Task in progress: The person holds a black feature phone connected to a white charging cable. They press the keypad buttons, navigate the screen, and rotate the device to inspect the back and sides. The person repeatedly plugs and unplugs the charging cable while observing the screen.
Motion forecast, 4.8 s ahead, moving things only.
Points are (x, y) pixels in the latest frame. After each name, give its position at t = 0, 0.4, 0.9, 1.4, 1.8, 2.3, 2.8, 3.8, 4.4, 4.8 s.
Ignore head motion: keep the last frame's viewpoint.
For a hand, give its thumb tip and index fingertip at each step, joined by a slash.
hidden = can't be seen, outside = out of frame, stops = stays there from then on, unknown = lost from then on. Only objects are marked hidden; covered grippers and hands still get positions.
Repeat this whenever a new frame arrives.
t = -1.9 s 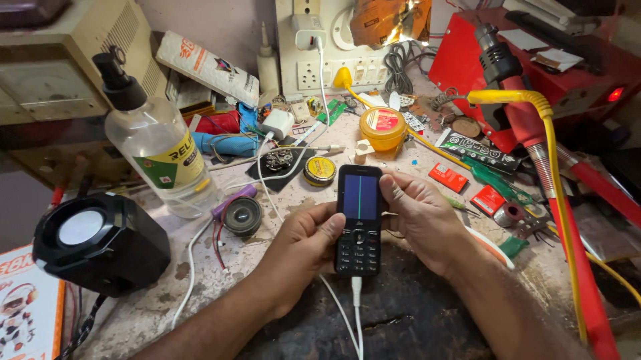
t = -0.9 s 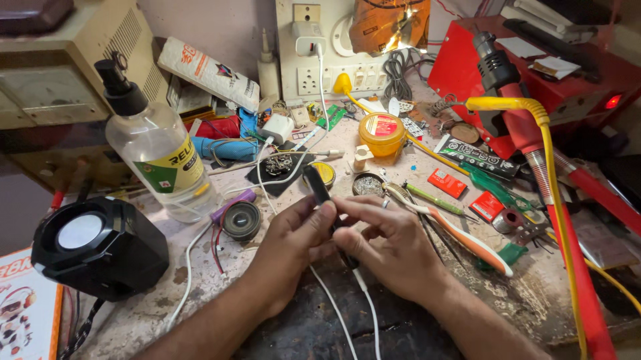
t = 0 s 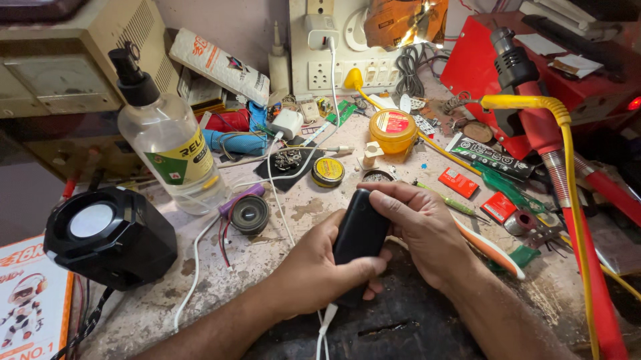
black feature phone: (361, 235) (365, 250) (347, 232) (345, 228) (338, 231) (342, 228) (340, 216) (354, 225) (354, 236) (352, 216)
white charging cable: (322, 335) (320, 346) (317, 329) (322, 329) (305, 330) (327, 332) (347, 322) (365, 323) (378, 328) (399, 286)
orange and white toothbrush: (475, 238) (475, 238) (475, 238) (475, 238) (475, 238) (475, 238) (475, 238) (436, 213) (471, 218) (471, 218)
light green screwdriver: (453, 203) (453, 203) (453, 203) (453, 203) (453, 203) (453, 203) (447, 201) (441, 199) (441, 184) (441, 184)
left hand: (374, 256)/(378, 231) (385, 277)/(380, 255) (357, 247)/(341, 187) (360, 250)/(334, 171) (346, 243)/(334, 172) (358, 249)/(327, 169) (348, 242)/(337, 177) (346, 246)/(347, 208) (351, 247)/(330, 178) (352, 240)/(320, 166)
right hand: (377, 197)/(358, 191) (362, 216)/(356, 204) (373, 221)/(356, 180) (366, 224)/(359, 173) (377, 225)/(359, 171) (362, 227)/(355, 172) (405, 209)/(403, 178) (432, 207)/(441, 188) (419, 234)/(422, 216) (374, 282)/(383, 221)

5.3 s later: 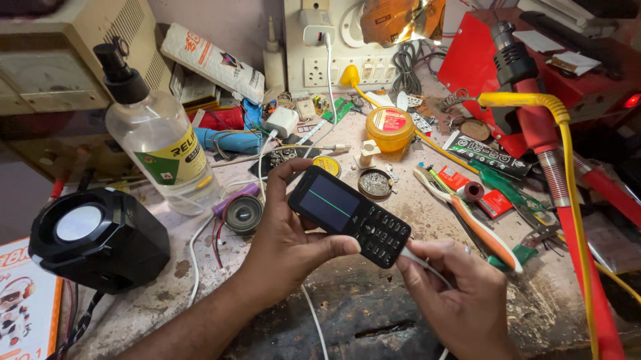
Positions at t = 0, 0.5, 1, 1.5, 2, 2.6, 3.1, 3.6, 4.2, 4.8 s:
black feature phone: (350, 216) (347, 213) (346, 211) (349, 214) (347, 215) (349, 218) (352, 219) (345, 231) (353, 234) (353, 236)
white charging cable: (429, 268) (442, 255) (431, 254) (422, 255) (431, 265) (421, 267) (422, 261) (402, 291) (391, 293) (403, 323)
orange and white toothbrush: (468, 217) (468, 217) (468, 217) (468, 217) (468, 217) (468, 217) (468, 217) (468, 217) (468, 217) (451, 209)
left hand: (354, 245)/(312, 166) (351, 240)/(312, 162) (344, 226)/(312, 161) (345, 230)/(315, 168) (352, 241)/(314, 165) (351, 244)/(315, 164) (356, 247)/(315, 167) (342, 240)/(322, 185) (348, 247)/(324, 176) (340, 217)/(321, 174)
right hand: (405, 262)/(412, 246) (428, 246)/(420, 232) (422, 251)/(422, 232) (412, 256)/(412, 239) (408, 260)/(408, 244) (410, 265)/(406, 251) (409, 259)/(406, 246) (383, 281)/(392, 273) (376, 291)/(387, 287) (437, 212)/(450, 198)

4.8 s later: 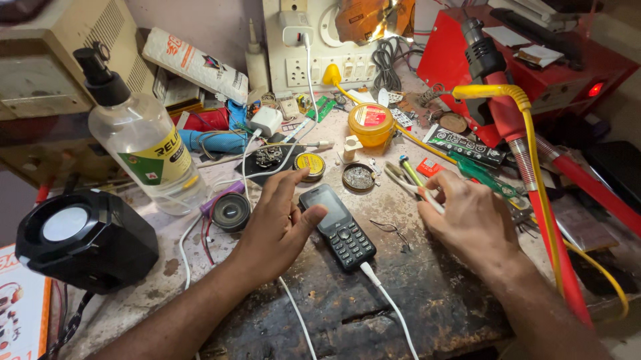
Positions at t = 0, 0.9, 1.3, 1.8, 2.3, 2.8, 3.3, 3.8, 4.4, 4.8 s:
black feature phone: (338, 227) (338, 226) (340, 226) (346, 229) (346, 229) (346, 229) (346, 229) (346, 229) (347, 213) (348, 209)
orange and white toothbrush: (431, 198) (407, 175) (420, 175) stops
light green screwdriver: (412, 174) (405, 159) (424, 164) stops
left hand: (325, 210)/(306, 170) (330, 222)/(313, 176) (329, 221)/(307, 172) (305, 194)/(290, 179) (304, 196)/(293, 190) (311, 197)/(308, 201) (315, 210)/(311, 203) (352, 293)/(311, 173) (352, 278)/(303, 159) (353, 276)/(297, 154)
right hand: (420, 203)/(432, 189) (395, 232)/(402, 196) (373, 213)/(381, 168) (323, 178)/(330, 155) (332, 161)/(329, 157) (395, 220)/(388, 213) (443, 200)/(441, 190) (411, 213)/(414, 203) (387, 264)/(377, 212) (383, 260)/(370, 205)

